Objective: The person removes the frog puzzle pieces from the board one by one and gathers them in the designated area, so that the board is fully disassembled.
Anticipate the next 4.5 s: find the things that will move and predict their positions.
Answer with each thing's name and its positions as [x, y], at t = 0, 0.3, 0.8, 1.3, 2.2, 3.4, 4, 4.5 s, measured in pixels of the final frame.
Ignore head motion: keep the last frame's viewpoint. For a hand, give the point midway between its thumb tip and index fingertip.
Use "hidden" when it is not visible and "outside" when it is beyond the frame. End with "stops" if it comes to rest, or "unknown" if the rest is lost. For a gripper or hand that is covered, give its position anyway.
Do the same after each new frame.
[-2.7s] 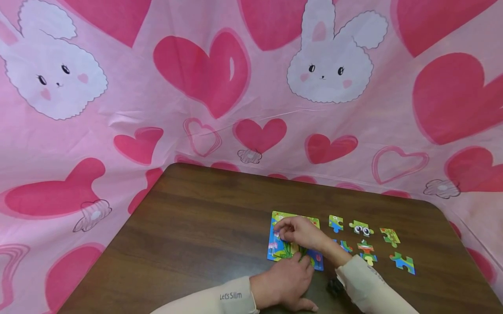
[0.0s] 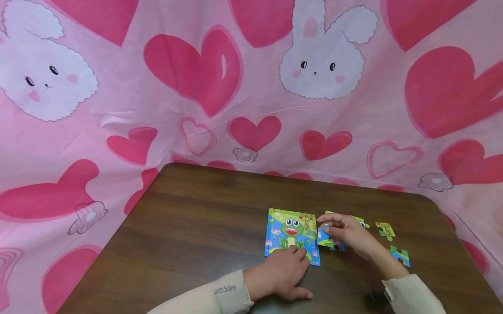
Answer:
blue corner puzzle piece with pink lotus: [326, 236] [335, 244] [341, 261] [343, 268] stops
right hand: [322, 227] [329, 233] [335, 249] [336, 260] [337, 256] [306, 233] [288, 233] [286, 234]

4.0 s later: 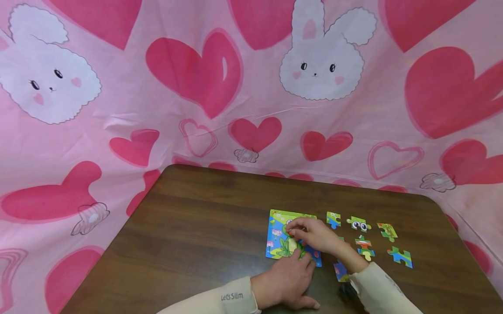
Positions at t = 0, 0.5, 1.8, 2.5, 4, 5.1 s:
green frog belly puzzle piece: [291, 247] [290, 247] [292, 241] [318, 232] [373, 265] [372, 270]
right hand: [289, 234] [287, 235] [290, 234] [316, 226] [367, 257] [369, 264]

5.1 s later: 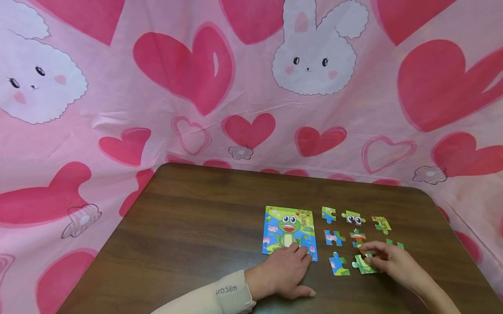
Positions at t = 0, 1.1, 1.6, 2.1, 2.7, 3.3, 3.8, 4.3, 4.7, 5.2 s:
blue and green corner puzzle piece: [310, 250] [310, 250] [310, 250] [310, 250] [309, 252] [309, 252] [309, 252] [308, 251] [305, 246] [311, 239]
left hand: [313, 281] [313, 280] [311, 259] [286, 235] [283, 237] unknown
right hand: [364, 258] [362, 254] [341, 243] [315, 236] [302, 238] [301, 238] [301, 239] [301, 242] [297, 240] [307, 235]

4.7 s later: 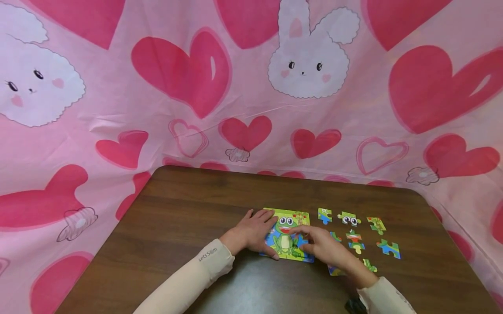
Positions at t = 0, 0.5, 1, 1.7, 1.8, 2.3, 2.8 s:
blue and green corner puzzle piece: [302, 247] [308, 240] [331, 240] [370, 250] [376, 252] [393, 263] hidden
right hand: [294, 241] [303, 235] [328, 233] [367, 243] [371, 244] [390, 255] unknown

